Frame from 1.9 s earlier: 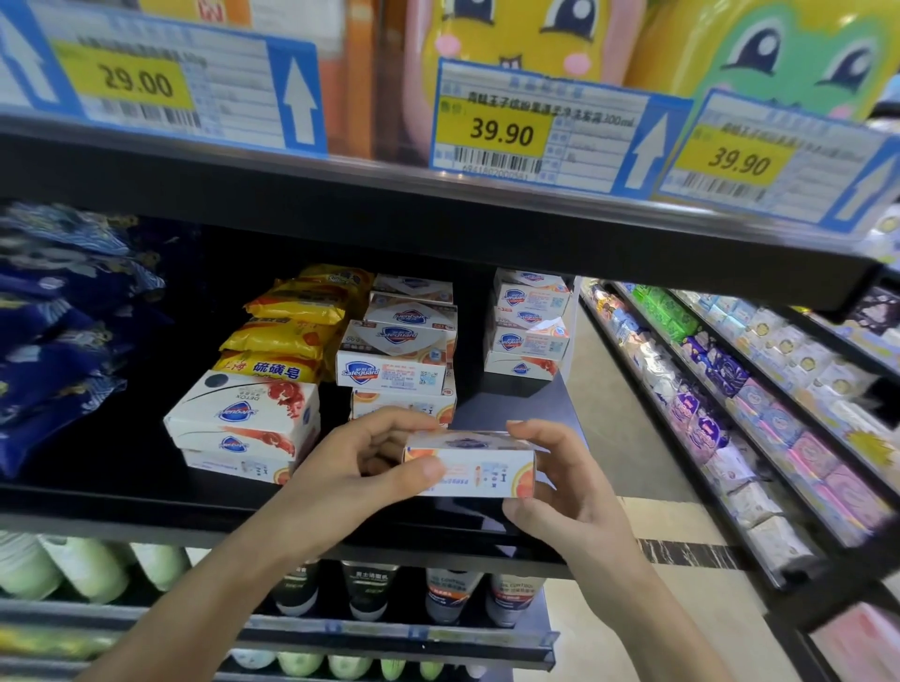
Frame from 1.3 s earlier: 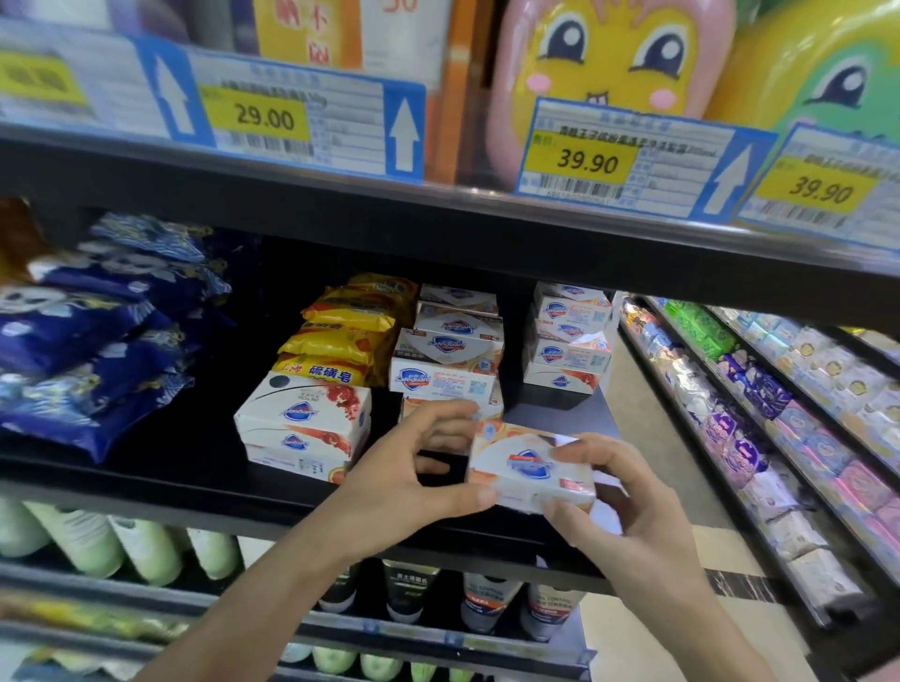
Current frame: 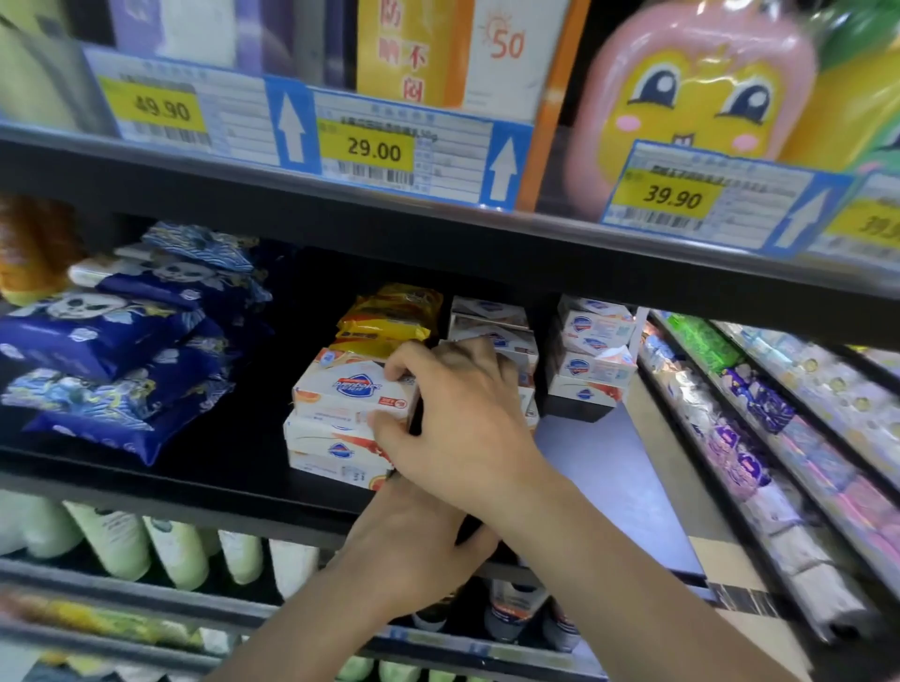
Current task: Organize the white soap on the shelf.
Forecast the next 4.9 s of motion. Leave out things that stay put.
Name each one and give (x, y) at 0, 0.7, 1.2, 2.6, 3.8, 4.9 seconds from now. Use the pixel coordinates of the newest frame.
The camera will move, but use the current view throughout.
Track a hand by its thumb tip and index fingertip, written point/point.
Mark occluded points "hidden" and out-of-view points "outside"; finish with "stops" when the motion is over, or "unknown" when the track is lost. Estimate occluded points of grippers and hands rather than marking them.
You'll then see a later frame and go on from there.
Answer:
white and orange soap box: (592, 359) (592, 359) (588, 364) (536, 465) (539, 463) (536, 472)
left hand: (488, 521)/(494, 474) (513, 505)/(518, 478) (511, 509)/(515, 486) (518, 464)/(518, 451) (520, 455)/(518, 449) (510, 518)/(507, 420)
right hand: (372, 411)/(390, 371) (598, 395)/(602, 356) (599, 386)/(590, 349) (590, 475)/(572, 429) (588, 499)/(586, 446) (587, 487)/(569, 447)

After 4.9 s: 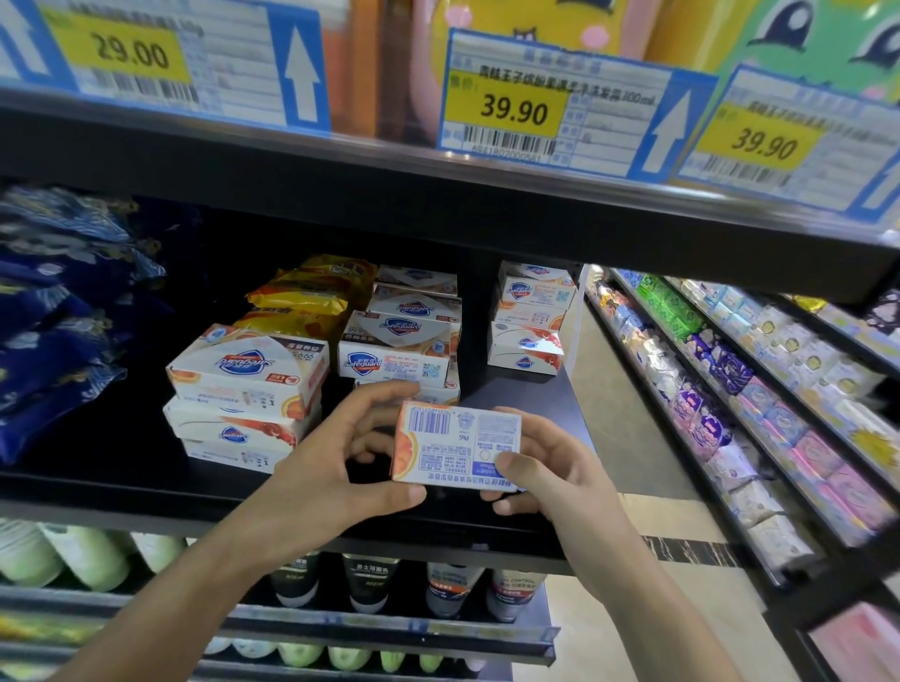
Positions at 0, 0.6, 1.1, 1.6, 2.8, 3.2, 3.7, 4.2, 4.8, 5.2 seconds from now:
white and orange soap box: (457, 446) (458, 448) (456, 453) (459, 460) (274, 312) (251, 332) stops
white soap box with red pomegranate print: (526, 349) (526, 349) (526, 349) (526, 349) (526, 349) (526, 349) (526, 349) (517, 360) (506, 424) (481, 462)
left hand: (420, 496)/(418, 393) (391, 417)/(427, 412) (436, 451)/(434, 435) (427, 498)/(421, 426) (427, 497)/(426, 453) (425, 498)/(423, 457) (427, 480)/(427, 455) (425, 481)/(426, 459) (425, 458)/(433, 441) (430, 456)/(439, 429)
right hand: (502, 459)/(491, 418) (497, 481)/(496, 437) (494, 479)/(495, 430) (486, 483)/(499, 411) (276, 341)/(290, 285) (258, 361)/(297, 310) (518, 381)/(534, 333) (525, 387)/(533, 356) (517, 473)/(536, 398) (509, 509)/(503, 426)

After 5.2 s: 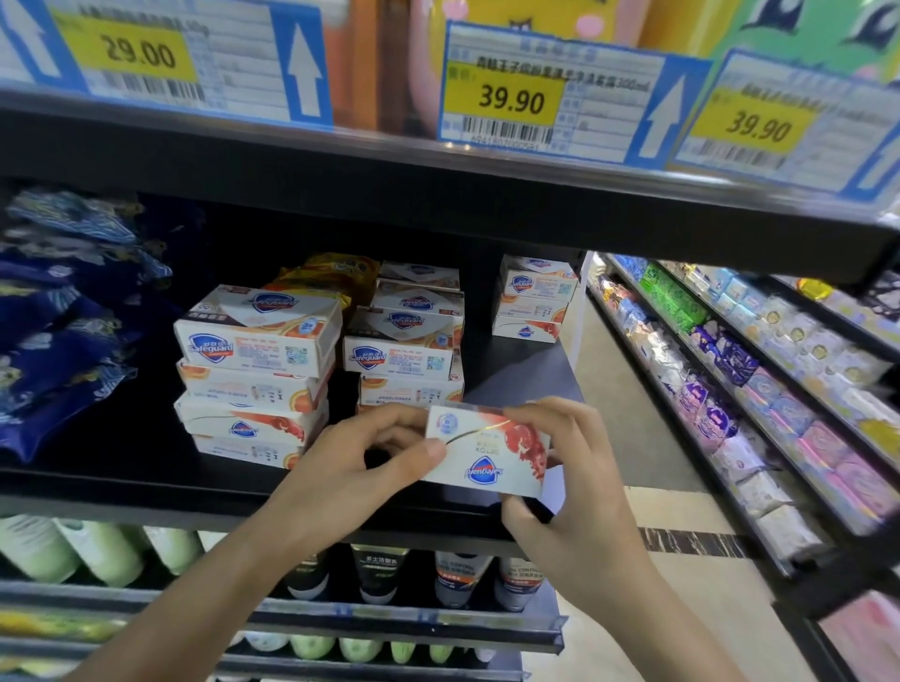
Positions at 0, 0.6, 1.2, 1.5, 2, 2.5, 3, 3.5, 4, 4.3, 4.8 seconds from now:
white soap box with red pomegranate print: (487, 450) (466, 432) (469, 433) (485, 436) (471, 440) (462, 431) (470, 437) (477, 439) (478, 440) (470, 440) (473, 419)
left hand: (436, 446)/(444, 420) (429, 447)/(431, 404) (425, 461)/(432, 396) (376, 454)/(426, 422) (430, 431)/(439, 424) (422, 437)/(421, 416) (421, 453)/(423, 400) (418, 462)/(425, 402) (389, 402)/(427, 412) (425, 422)/(438, 445) (390, 411)/(425, 438)
right hand: (515, 497)/(507, 415) (535, 406)/(498, 399) (505, 431)/(488, 410) (517, 455)/(517, 402) (499, 483)/(512, 410) (495, 475)/(514, 394) (534, 412)/(494, 425) (517, 437)/(505, 407) (509, 464)/(519, 407) (495, 489)/(509, 409) (492, 460)/(503, 400)

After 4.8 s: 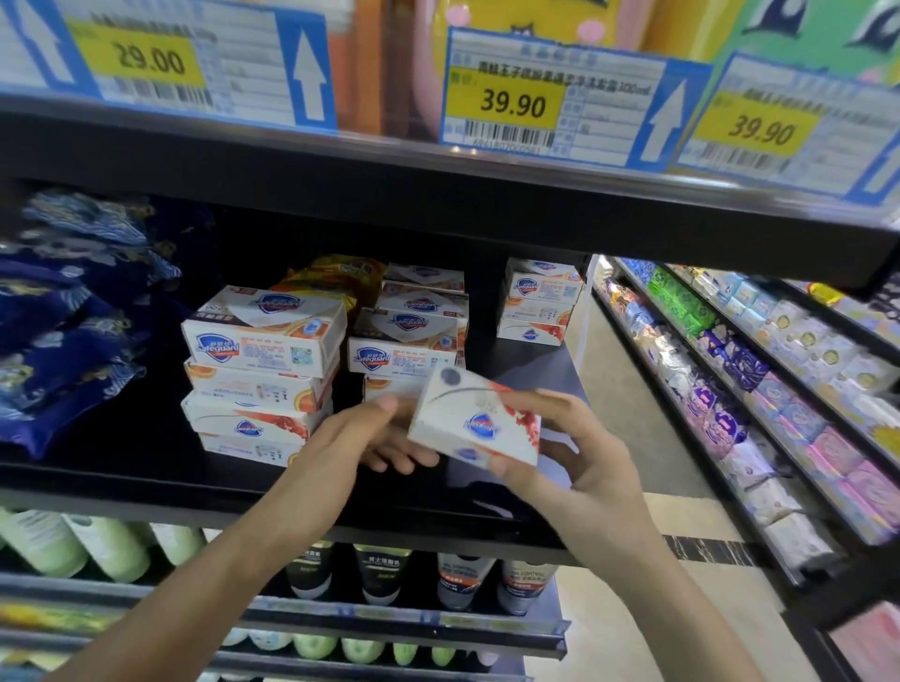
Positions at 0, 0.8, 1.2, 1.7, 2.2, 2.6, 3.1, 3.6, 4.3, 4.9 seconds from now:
white soap box with red pomegranate print: (475, 420) (421, 288) stops
white and orange soap box: (543, 280) (543, 280) (543, 280) (531, 283) (532, 313) (530, 410) (474, 451) (470, 443) (477, 435) (467, 438)
left hand: (394, 412)/(428, 439) (442, 497)/(449, 452) (440, 484)/(443, 448) (439, 480)/(443, 449) (438, 472)/(443, 452) (422, 428)/(450, 434) (433, 457)/(435, 448) (419, 464)/(426, 436) (429, 435)/(439, 437) (417, 489)/(425, 411)
right hand: (494, 462)/(506, 402) (443, 293)/(445, 260) (545, 311)/(559, 273) (560, 305)/(551, 278) (567, 345)/(565, 307) (564, 462)/(568, 409) (498, 505)/(496, 451) (511, 453)/(498, 417) (512, 458)/(513, 410) (515, 443)/(497, 414)

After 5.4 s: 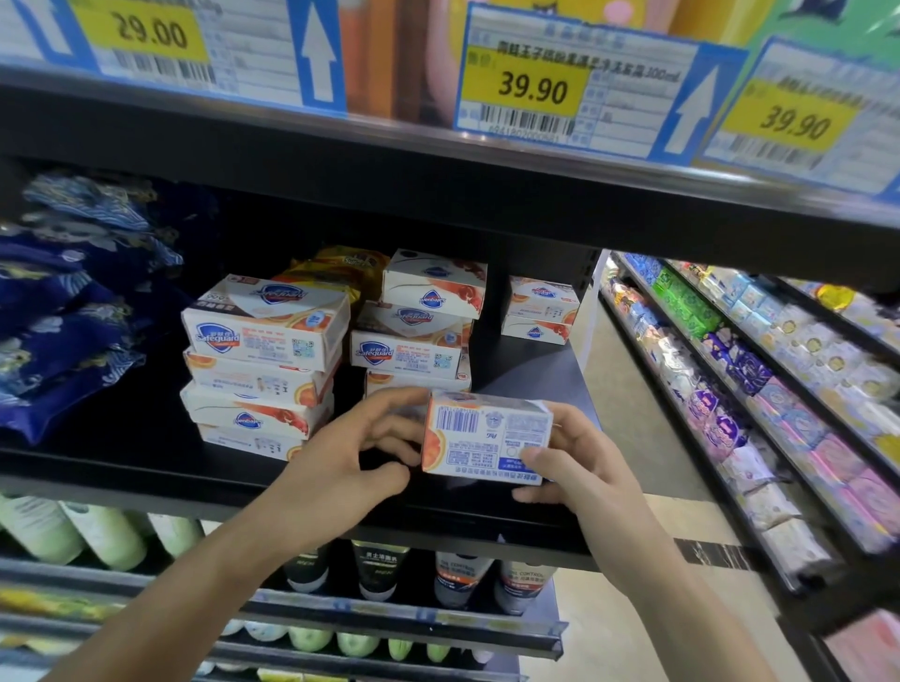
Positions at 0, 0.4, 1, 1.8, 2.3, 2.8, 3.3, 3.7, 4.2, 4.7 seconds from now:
white and orange soap box: (487, 437) (484, 435) (477, 441) (476, 441) (499, 403) (427, 311) (418, 311) stops
white and orange soap box: (541, 298) (541, 298) (541, 298) (541, 298) (541, 298) (541, 298) (541, 298) (541, 298) (527, 293) (535, 317)
left hand: (391, 473)/(427, 400) (429, 418)/(452, 426) (441, 468)/(432, 407) (427, 485)/(431, 396) (430, 487)/(434, 395) (436, 502)/(449, 449) (440, 505)/(452, 451) (440, 504)/(452, 454) (442, 502)/(455, 450) (435, 475)/(447, 445)
right hand: (529, 454)/(516, 419) (518, 470)/(518, 425) (550, 478)/(530, 397) (499, 489)/(515, 404) (516, 454)/(535, 374) (451, 341)/(459, 274) (507, 309)/(515, 288) (550, 346)/(553, 300) (553, 321)/(541, 284) (567, 355)/(558, 308)

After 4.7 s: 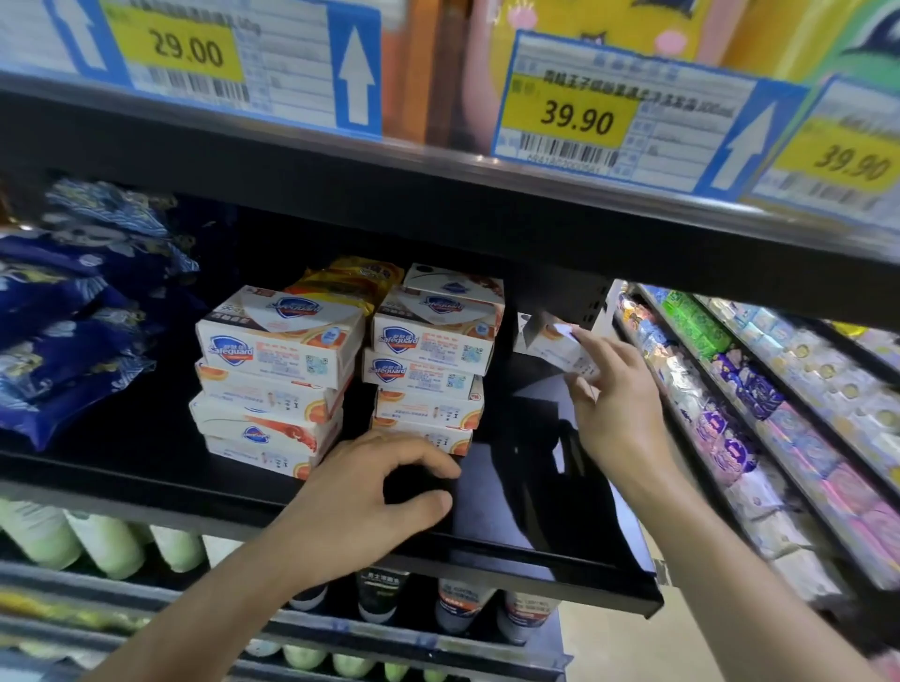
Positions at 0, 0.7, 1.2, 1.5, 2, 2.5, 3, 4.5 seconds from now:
white and orange soap box: (558, 345) (509, 508) (488, 503) (514, 509) (532, 502) (527, 511) (515, 493) (512, 514)
left hand: (445, 499)/(458, 467) (457, 459)/(453, 485) (434, 467)/(445, 460) (444, 469)/(448, 461) (445, 441)/(461, 475) (455, 484)/(451, 440) (440, 515)/(439, 421) (455, 496)/(450, 445)
right hand: (581, 377)/(574, 329) (513, 533)/(507, 462) (541, 474)/(531, 418) (532, 482)/(531, 426) (523, 497)/(527, 448) (561, 508)/(540, 427) (537, 447)/(508, 444) (534, 505)/(532, 441)

